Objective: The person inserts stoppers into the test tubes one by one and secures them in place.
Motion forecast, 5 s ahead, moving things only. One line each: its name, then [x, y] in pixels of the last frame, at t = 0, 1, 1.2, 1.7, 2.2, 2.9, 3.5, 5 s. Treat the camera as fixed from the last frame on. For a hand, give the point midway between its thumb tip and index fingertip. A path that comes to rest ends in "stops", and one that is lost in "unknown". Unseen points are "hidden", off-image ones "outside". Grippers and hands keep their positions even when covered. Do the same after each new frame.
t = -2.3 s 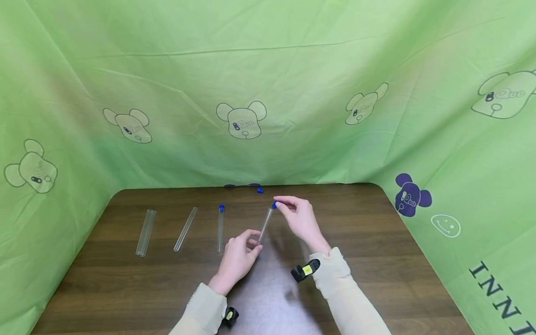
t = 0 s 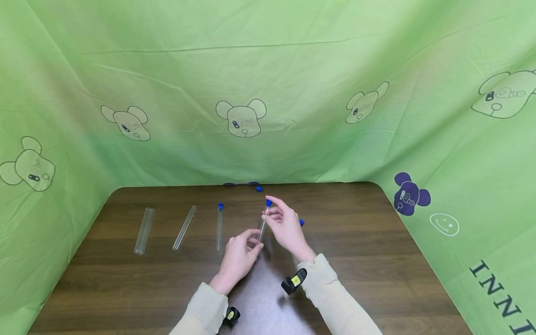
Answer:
clear test tube: [263, 227] [262, 228] [262, 227] [262, 228] [262, 227] [262, 227] [262, 226] [252, 225]
blue stopper: [269, 203] [268, 204] [268, 204] [268, 203] [268, 203] [268, 203] [268, 203] [257, 203]
left hand: [276, 238] [275, 238] [275, 238] [275, 237] [275, 237] [275, 236] [274, 236] [265, 237]
right hand: [278, 206] [277, 208] [276, 208] [277, 208] [277, 207] [277, 206] [280, 204] [307, 202]

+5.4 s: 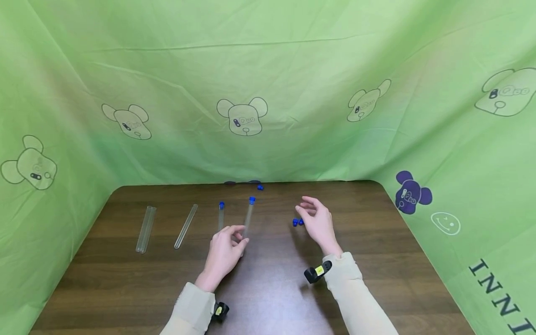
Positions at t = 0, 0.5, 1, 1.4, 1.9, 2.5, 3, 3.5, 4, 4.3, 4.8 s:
clear test tube: [248, 222] [243, 222] [230, 218] [222, 217] [214, 217] [209, 221] [208, 223] stops
blue stopper: [252, 200] [246, 199] [231, 195] [223, 194] [213, 193] [210, 199] [210, 200] [212, 203] stops
left hand: [261, 234] [257, 232] [245, 228] [237, 226] [229, 225] [223, 228] stops
right hand: [314, 202] [319, 206] [320, 211] [318, 213] [316, 214] [315, 215] [315, 217] stops

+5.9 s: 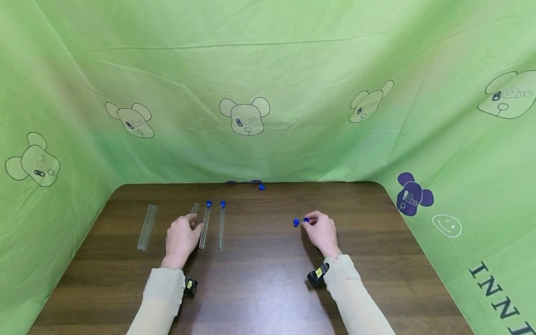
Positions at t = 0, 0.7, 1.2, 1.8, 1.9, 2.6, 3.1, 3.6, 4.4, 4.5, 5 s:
clear test tube: [193, 211] [187, 224] [186, 224] [187, 222] [188, 220] [196, 209] [206, 207] [212, 208] [223, 213] [224, 214] [233, 218]
blue stopper: [306, 220] [308, 217] [308, 217] [308, 217] [307, 218] [307, 215] [306, 213] [305, 213] [304, 210] stops
left hand: [214, 219] [201, 223] [199, 227] [200, 227] [201, 225] [210, 215] [221, 215] [228, 215] [238, 219] [239, 220] [246, 224]
right hand: [318, 220] [320, 217] [320, 217] [320, 217] [320, 217] [319, 214] [319, 212] [317, 211] [315, 209] stops

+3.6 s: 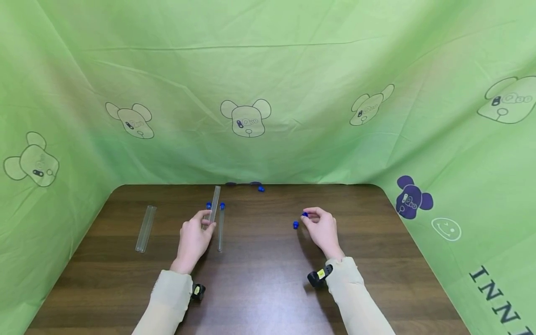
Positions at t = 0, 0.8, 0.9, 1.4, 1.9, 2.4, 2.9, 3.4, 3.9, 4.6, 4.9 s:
clear test tube: [214, 210] [224, 214] [225, 215] [233, 217] [239, 220] [243, 220] [248, 220] [251, 223] [255, 225] [261, 227] [263, 228]
blue stopper: [305, 215] [304, 213] [303, 212] [300, 212] [296, 211] [293, 208] [290, 203] [286, 202] [284, 201] stops
left hand: [228, 217] [238, 221] [239, 222] [246, 225] [252, 227] [257, 227] [261, 229] [264, 231] [268, 234] [273, 236] [275, 237]
right hand: [317, 214] [315, 211] [314, 211] [313, 211] [309, 210] [306, 207] [303, 203] [299, 201] [297, 200] stops

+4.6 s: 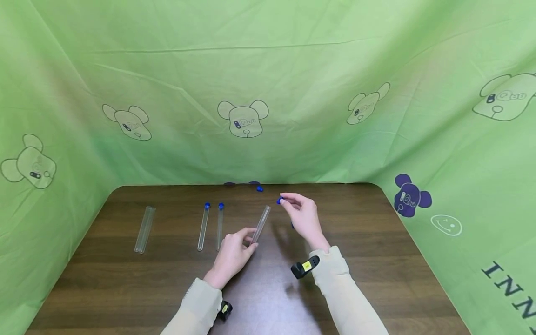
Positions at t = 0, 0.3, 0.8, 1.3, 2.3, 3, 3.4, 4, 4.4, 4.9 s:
left hand: [272, 237] [274, 237] [276, 238] [275, 238] [278, 237] [279, 236] [279, 237] [281, 239] stops
right hand: [295, 198] [294, 198] [292, 198] [289, 200] [283, 203] [281, 204] [281, 205] stops

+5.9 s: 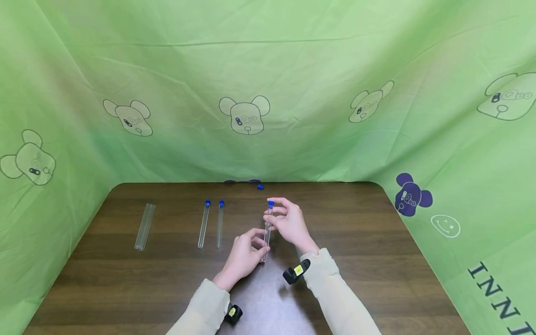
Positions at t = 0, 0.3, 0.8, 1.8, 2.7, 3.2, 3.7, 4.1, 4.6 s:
clear test tube: [267, 233] [267, 233] [264, 231] [250, 224] [225, 218] [213, 214] [203, 213] [195, 214] [188, 223]
blue stopper: [271, 204] [270, 204] [268, 201] [252, 196] [224, 190] [211, 186] [201, 185] [194, 186] [189, 197]
left hand: [282, 241] [282, 240] [279, 237] [266, 231] [241, 223] [228, 220] [218, 218] [209, 219] [203, 227]
right hand: [280, 209] [279, 208] [282, 205] [293, 204] [306, 205] [310, 207] [311, 212] [311, 215] [309, 217]

